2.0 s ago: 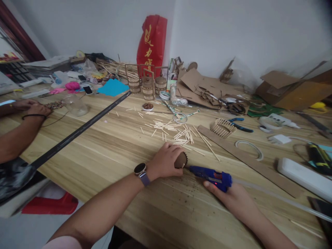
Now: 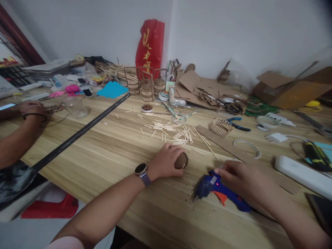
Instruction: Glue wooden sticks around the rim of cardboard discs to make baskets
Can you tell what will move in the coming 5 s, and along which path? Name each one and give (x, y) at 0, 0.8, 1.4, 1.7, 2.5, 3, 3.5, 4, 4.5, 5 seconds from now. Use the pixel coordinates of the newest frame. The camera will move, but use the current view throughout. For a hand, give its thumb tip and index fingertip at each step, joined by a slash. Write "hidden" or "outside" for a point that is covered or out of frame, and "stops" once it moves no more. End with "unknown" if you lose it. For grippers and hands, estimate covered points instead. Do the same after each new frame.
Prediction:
blue hot glue gun: (214, 185) (212, 187) (212, 187) (212, 187) (212, 187) (212, 187) (212, 187) (212, 187) (220, 176) (226, 167)
short wooden stick: hidden (198, 153) (184, 166) stops
right hand: (213, 168)/(224, 178) (196, 155)/(198, 161) (190, 165)/(186, 168) (189, 165)/(185, 168) (187, 164)/(185, 169) (187, 164)/(186, 168) (187, 164)/(185, 169) (200, 166)/(204, 171) unknown

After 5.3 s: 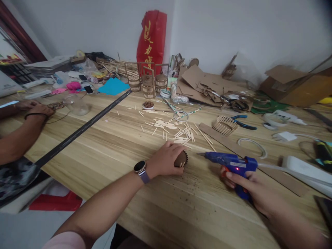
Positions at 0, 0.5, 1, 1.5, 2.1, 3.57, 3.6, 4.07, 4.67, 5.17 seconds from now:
blue hot glue gun: (234, 163) (220, 177) (217, 177) (216, 176) (215, 176) (215, 177) (215, 177) (229, 170) (216, 186) (216, 186)
right hand: (223, 173)/(221, 175) (210, 182)/(206, 182) (207, 183)/(205, 182) (207, 182)/(204, 178) (206, 181)/(204, 178) (207, 180)/(204, 178) (207, 181)/(204, 178) (223, 170)/(223, 190) (210, 161)/(215, 166) (193, 149)/(187, 147)

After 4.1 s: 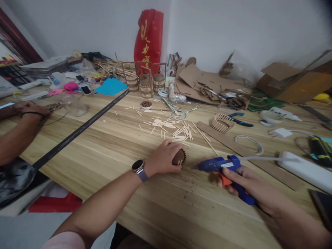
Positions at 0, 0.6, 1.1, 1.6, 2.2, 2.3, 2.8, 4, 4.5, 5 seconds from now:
blue hot glue gun: (223, 166) (210, 181) (210, 181) (210, 181) (210, 181) (210, 181) (210, 181) (210, 181) hidden hidden
short wooden stick: hidden hidden (185, 144) (196, 151) (183, 162) stops
right hand: (219, 167)/(220, 186) (208, 158)/(212, 163) (190, 147)/(185, 145) (195, 152)/(197, 158) (185, 163)/(183, 166) (185, 163)/(183, 166) (185, 161)/(182, 166) (207, 162)/(211, 169) unknown

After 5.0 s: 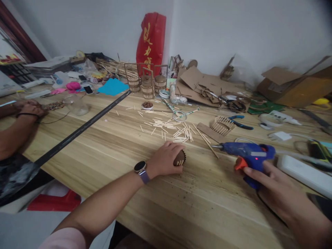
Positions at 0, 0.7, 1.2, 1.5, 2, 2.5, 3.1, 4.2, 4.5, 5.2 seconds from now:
blue hot glue gun: hidden (219, 173) (213, 175) (212, 175) (212, 174) (212, 175) (211, 174) (212, 174) (223, 167) (211, 176)

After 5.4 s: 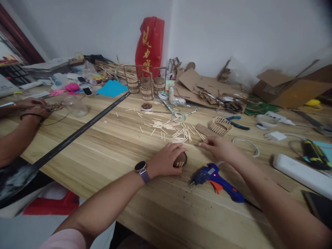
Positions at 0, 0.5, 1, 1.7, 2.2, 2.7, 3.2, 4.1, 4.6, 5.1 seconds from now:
blue hot glue gun: (210, 174) (210, 174) (210, 174) (210, 174) (210, 174) (210, 174) (210, 174) (210, 174) (211, 171) (231, 160)
short wooden stick: hidden (192, 140) (187, 161) (184, 163) (184, 164) (183, 164) (183, 163) (181, 161) stops
right hand: (198, 144)/(206, 151) (189, 137)/(194, 141) (188, 162)/(189, 164) (186, 163)/(184, 167) (188, 164)/(185, 167) (187, 164)/(183, 166) (187, 163)/(184, 165) (215, 188)/(219, 185) (222, 182)/(218, 180) (220, 169)/(224, 177)

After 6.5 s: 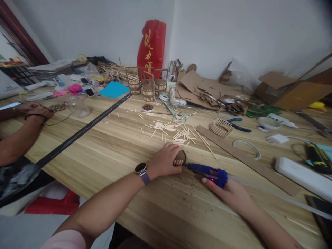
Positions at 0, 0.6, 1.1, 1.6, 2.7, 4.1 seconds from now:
blue hot glue gun: (211, 174) (211, 174) (211, 174) (213, 172) (218, 163) (218, 163)
short wooden stick: hidden hidden hidden hidden (186, 143) (183, 163)
right hand: (202, 178)/(200, 178) (203, 177)/(199, 177) (203, 177)/(200, 176) (204, 174)/(202, 174) (194, 144)/(191, 148) (186, 164)/(184, 167)

